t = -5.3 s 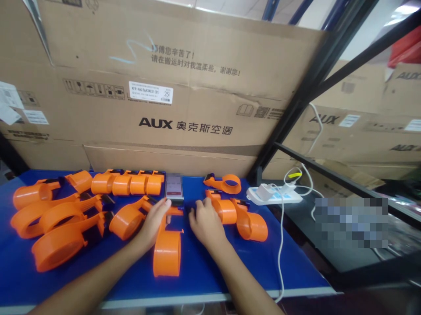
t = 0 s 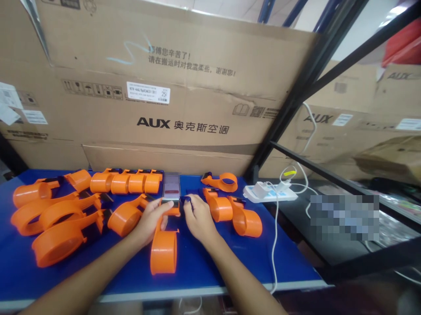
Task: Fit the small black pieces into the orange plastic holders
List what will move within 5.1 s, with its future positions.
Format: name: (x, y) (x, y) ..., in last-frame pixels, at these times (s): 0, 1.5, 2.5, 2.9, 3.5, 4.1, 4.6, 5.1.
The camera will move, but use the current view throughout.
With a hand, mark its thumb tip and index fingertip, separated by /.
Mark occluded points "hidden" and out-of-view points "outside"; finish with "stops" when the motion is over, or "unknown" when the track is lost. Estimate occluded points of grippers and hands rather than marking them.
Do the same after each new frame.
orange tape dispenser: (164, 245) (167, 243) (163, 244) (167, 245) (167, 244) (160, 242) (162, 241) (171, 225)
small metal blade: hidden hidden hidden (173, 201) (180, 200) (196, 193) (175, 214) hidden
left hand: (173, 201)/(173, 205) (174, 202)/(174, 201) (170, 197)/(170, 206) (173, 199)/(173, 206) (173, 199)/(172, 208) (164, 193)/(161, 212) (164, 193)/(162, 210) (156, 188)/(163, 196)
right hand: (189, 199)/(183, 199) (190, 195)/(190, 186) (177, 208)/(176, 206) (180, 198)/(176, 197) (184, 200)/(182, 201) (196, 193)/(195, 195) (178, 213)/(176, 215) (168, 247)/(165, 201)

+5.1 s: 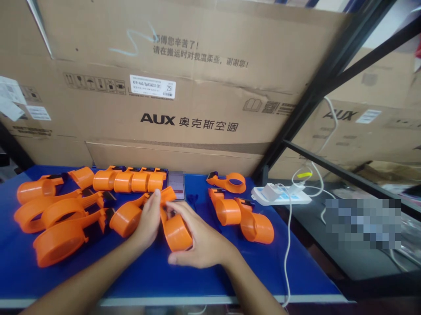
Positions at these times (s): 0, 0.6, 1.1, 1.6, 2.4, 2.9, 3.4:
orange tape dispenser: (174, 227) (179, 204) (192, 201) (179, 216) (148, 219) (127, 220) (127, 220)
orange tape dispenser: (127, 218) (127, 218) (127, 218) (123, 212) (163, 222) (186, 223) (173, 229)
small black plastic piece: hidden hidden hidden (142, 188) (186, 190) (187, 190) (178, 190)
left hand: (158, 188)/(166, 197) (168, 193)/(166, 182) (155, 209)/(153, 191) (130, 214)/(125, 196) (171, 229)/(168, 206) unknown
right hand: (171, 254)/(168, 203) (179, 217)/(184, 189) (196, 201)/(198, 188) (178, 212)/(180, 204) (188, 201)/(172, 194) (195, 189)/(182, 192) (181, 205)/(182, 213)

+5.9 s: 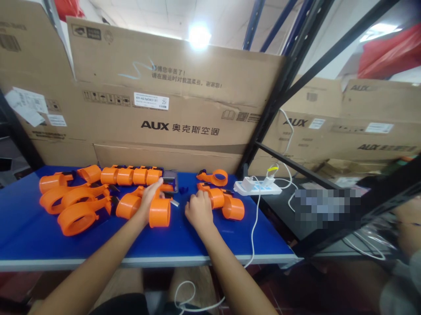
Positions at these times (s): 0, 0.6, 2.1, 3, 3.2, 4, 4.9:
small black plastic piece: hidden (170, 181) (167, 181) (171, 184) (171, 184) (172, 186) (186, 187)
right hand: (189, 201)/(191, 200) (175, 190)/(176, 180) (174, 190)/(171, 178) (176, 194)/(175, 179) (176, 194)/(174, 180) (175, 192)/(172, 182) (186, 185)/(184, 185)

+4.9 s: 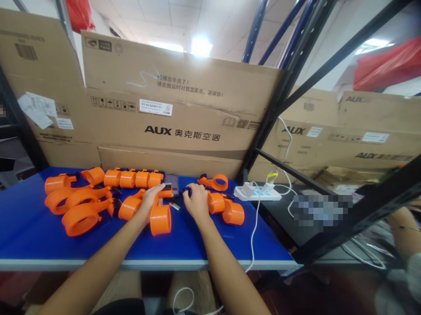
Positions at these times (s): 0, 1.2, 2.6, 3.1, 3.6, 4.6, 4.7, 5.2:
small metal blade: hidden hidden (170, 188) (176, 187) (172, 199) (174, 207) stops
right hand: (187, 189)/(185, 189) (182, 196)/(180, 196) (174, 191)/(173, 188) (183, 186)/(181, 190) (175, 199)/(174, 200) (174, 207)/(172, 206) (174, 207)/(173, 206) (172, 214)/(169, 207)

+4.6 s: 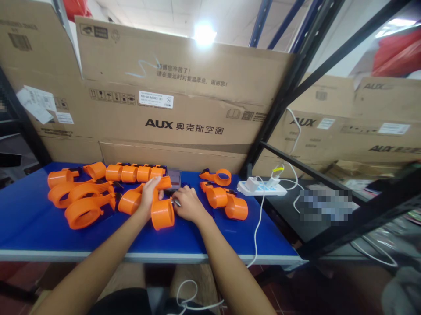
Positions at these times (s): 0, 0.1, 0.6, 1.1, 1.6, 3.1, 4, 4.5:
orange tape dispenser: hidden hidden (162, 209) (162, 209) (164, 210) (167, 194) (150, 204) (134, 202)
orange tape dispenser with black cutter: (87, 210) (87, 210) (87, 210) (87, 210) (87, 210) hidden (83, 216) (100, 171)
small metal blade: (176, 202) (177, 202) (175, 203) hidden hidden hidden hidden (165, 200)
right hand: (176, 202)/(174, 201) (176, 202)/(175, 201) (174, 208)/(171, 201) (169, 208)/(168, 201) (169, 203)/(169, 204) (168, 190)/(169, 184) (149, 200)/(155, 192) (135, 200)/(136, 194)

